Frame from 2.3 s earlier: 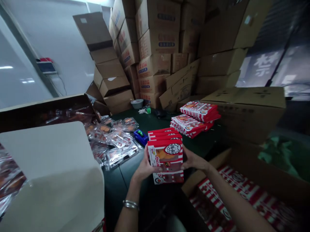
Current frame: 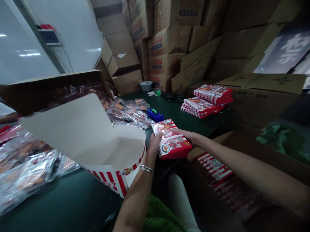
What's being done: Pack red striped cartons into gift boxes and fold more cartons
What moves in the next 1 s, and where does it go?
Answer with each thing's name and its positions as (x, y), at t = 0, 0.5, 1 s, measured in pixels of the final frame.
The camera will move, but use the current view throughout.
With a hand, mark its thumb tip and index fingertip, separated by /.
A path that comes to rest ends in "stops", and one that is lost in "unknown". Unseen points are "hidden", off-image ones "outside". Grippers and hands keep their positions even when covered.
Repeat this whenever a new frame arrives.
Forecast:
stack of red striped cartons: (170, 139) (181, 139) (99, 101)
red striped gift box with lid: (104, 151) (104, 151) (106, 164)
right hand: (171, 130)/(170, 138) (180, 138)/(175, 141) (112, 104)/(111, 86)

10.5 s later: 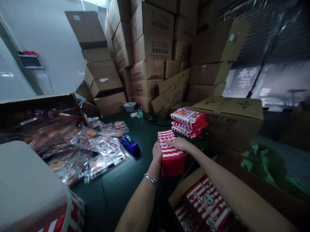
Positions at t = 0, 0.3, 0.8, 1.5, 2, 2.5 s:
stack of red striped cartons: (171, 153) (173, 152) (159, 162) (173, 162) (170, 165) (168, 165)
left hand: (160, 141)/(160, 140) (163, 143)/(161, 141) (147, 157)/(141, 152) (151, 147)/(151, 139) stops
right hand: (164, 139)/(173, 143) (162, 145)/(174, 134) (161, 161)/(156, 141) (199, 148)/(184, 145) (183, 161)/(180, 136) (188, 147)/(178, 147)

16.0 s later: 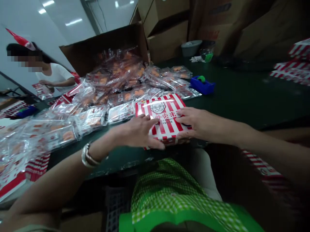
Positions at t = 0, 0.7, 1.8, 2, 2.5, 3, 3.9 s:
left hand: (157, 136)/(158, 120) (160, 140)/(161, 130) (159, 130)/(162, 122) (159, 130)/(162, 123) (158, 131)/(161, 123) (156, 132)/(162, 124) (141, 138)/(142, 130)
right hand: (176, 137)/(177, 128) (177, 134)/(176, 125) (187, 126)/(180, 121) (187, 126)/(180, 121) (199, 125)/(193, 121) (187, 132)/(184, 124) (182, 134)/(175, 123)

